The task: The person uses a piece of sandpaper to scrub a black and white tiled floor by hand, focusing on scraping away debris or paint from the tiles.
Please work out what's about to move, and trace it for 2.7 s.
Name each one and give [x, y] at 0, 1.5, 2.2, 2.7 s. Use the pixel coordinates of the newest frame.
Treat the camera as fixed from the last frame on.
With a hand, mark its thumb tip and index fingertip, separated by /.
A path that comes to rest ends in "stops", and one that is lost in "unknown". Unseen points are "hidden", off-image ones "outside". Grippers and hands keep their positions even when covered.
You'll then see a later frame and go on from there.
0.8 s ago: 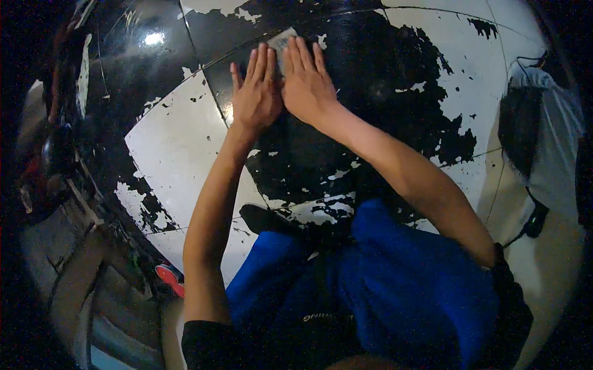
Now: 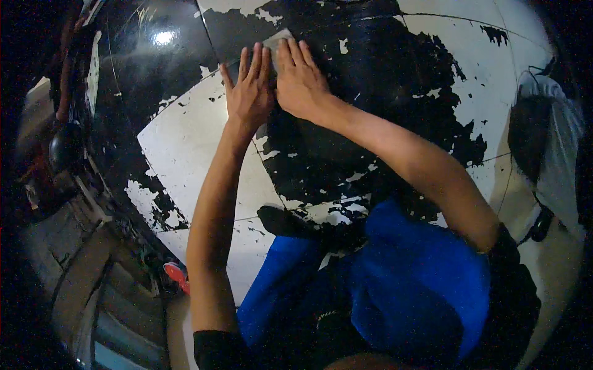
grey sandpaper sheet: [274, 53] [314, 47] [403, 102] [370, 75]
left hand: [271, 80]/[265, 50] [324, 83]/[303, 44] [392, 121]/[399, 84] [322, 133]/[320, 100]
right hand: [277, 79]/[277, 48] [325, 96]/[319, 57] [397, 130]/[406, 116] [355, 91]/[364, 58]

